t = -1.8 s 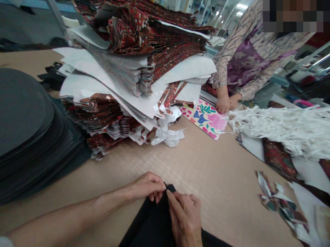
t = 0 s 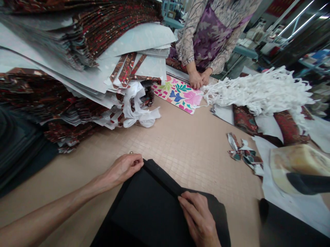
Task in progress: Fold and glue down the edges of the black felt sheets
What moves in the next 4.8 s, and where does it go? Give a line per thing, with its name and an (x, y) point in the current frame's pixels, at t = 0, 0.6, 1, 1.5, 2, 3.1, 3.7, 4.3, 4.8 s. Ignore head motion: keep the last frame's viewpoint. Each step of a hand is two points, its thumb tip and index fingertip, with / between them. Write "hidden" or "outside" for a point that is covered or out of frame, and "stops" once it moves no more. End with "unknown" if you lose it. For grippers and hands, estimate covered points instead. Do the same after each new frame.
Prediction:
black felt sheet: (154, 210) (153, 208) (154, 210) (163, 215) (155, 210) (179, 224) (184, 223) stops
left hand: (142, 164)/(140, 170) (142, 164)/(141, 170) (142, 168)/(149, 173) (159, 215)/(170, 188) (138, 188)/(145, 164) (166, 211)/(185, 201) (184, 214)/(197, 205) (196, 217)/(217, 208) (202, 218)/(219, 211)
right hand: (186, 205)/(178, 198) (186, 208)/(176, 200) (186, 209)/(176, 199) (187, 209)/(176, 200) (187, 211)/(176, 201) (221, 216)/(208, 205) (237, 223)/(223, 210) (243, 222)/(233, 213) (245, 223)/(231, 211)

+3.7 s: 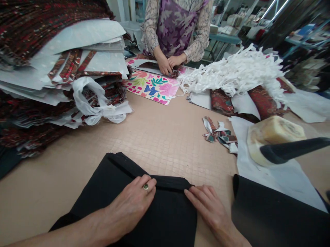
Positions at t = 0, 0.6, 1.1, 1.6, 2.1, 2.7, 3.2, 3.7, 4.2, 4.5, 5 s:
black felt sheet: (143, 209) (144, 208) (144, 207) (141, 207) (142, 205) (146, 203) (147, 202) (148, 201) (150, 199) (149, 199) (149, 202)
left hand: (145, 201)/(161, 191) (160, 203)/(182, 191) (165, 203)/(184, 193) (172, 190)/(179, 187) (171, 193)/(177, 195) (187, 196)/(194, 196) (186, 188)/(188, 194) (179, 189)/(188, 191) (200, 191)/(189, 200) (197, 195)/(193, 201) (189, 192)/(184, 200)
right hand: (198, 202)/(184, 191) (203, 200)/(194, 193) (204, 201)/(192, 191) (211, 200)/(202, 190) (203, 206)/(202, 194) (193, 200)/(184, 196) (195, 195)/(190, 193) (200, 195)/(190, 193) (203, 194)/(193, 193) (205, 195)/(193, 195) (201, 192)/(195, 196)

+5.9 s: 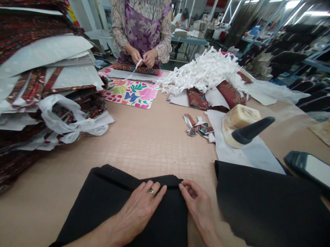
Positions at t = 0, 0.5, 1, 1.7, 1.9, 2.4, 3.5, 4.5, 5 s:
black felt sheet: (135, 211) (134, 211) (134, 215) (128, 224) (126, 225) (125, 216) (129, 221) (103, 241) (105, 221)
left hand: (149, 200)/(166, 188) (150, 203)/(167, 187) (146, 214)/(166, 197) (106, 204)/(128, 191) (117, 193)/(123, 190) (159, 200)/(165, 194) (166, 198)/(162, 204) outside (93, 195)/(92, 202)
right hand: (180, 184)/(180, 186) (187, 185)/(184, 180) (193, 201)/(182, 183) (197, 200)/(187, 186) (177, 194)/(173, 186) (174, 192)/(175, 185) (182, 192)/(182, 182) (134, 239)/(130, 231) (121, 210)/(121, 197)

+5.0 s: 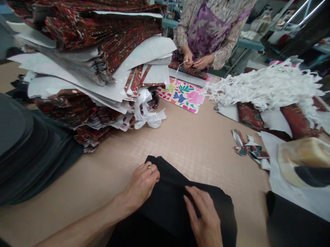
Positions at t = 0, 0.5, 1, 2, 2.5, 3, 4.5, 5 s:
black felt sheet: (173, 202) (173, 206) (179, 213) (196, 216) (197, 219) (197, 223) (167, 207) (168, 199)
left hand: (158, 176)/(157, 182) (156, 189)/(149, 162) (162, 200)/(165, 194) (204, 206)/(207, 204) unknown
right hand: (187, 199)/(185, 188) (187, 201)/(182, 198) (191, 220)/(190, 212) (211, 225)/(202, 222) unknown

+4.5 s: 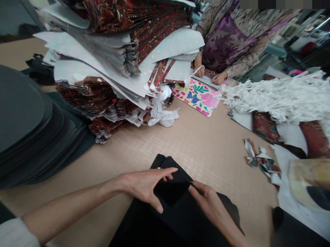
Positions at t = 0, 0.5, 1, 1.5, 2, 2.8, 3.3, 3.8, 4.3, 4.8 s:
black felt sheet: (178, 209) (179, 201) (176, 198) (176, 196) (175, 196) (181, 200) (181, 203) (181, 205) (182, 202) (184, 204)
left hand: (164, 206)/(177, 169) (162, 195)/(175, 165) (172, 165)/(169, 166) (169, 161)/(167, 164) (168, 160)/(167, 164) (165, 160)/(165, 164) (166, 159)/(166, 163) (165, 159)/(165, 163) (166, 158)/(170, 158) (162, 170)/(178, 169)
right hand: (187, 187)/(183, 190) (179, 174)/(178, 181) (173, 165)/(173, 167) (171, 163)/(170, 162) (173, 165)/(168, 160) (195, 189)/(192, 185) (199, 194)/(195, 190) (203, 204)/(195, 193) (204, 206)/(195, 192) (205, 206)/(195, 192)

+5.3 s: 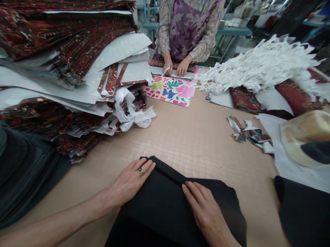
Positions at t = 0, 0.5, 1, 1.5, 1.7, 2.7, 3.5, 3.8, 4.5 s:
black felt sheet: (171, 206) (175, 208) (182, 210) (182, 208) (181, 209) (183, 212) (183, 207) (185, 208) (188, 210)
left hand: (141, 173)/(155, 165) (154, 182)/(167, 174) (181, 185)/(185, 185) (183, 189)/(183, 193) (182, 191)/(182, 195) (179, 184)/(188, 185) (180, 193)/(191, 189) (178, 191)/(192, 189) (174, 188)/(193, 189)
right hand: (194, 201)/(182, 187) (194, 199)/(181, 187) (205, 194)/(197, 186) (192, 192)/(187, 185) (192, 201)/(194, 197) (207, 195)/(198, 187) (218, 199)/(203, 191) (237, 203)/(221, 192) (236, 200)/(220, 190)

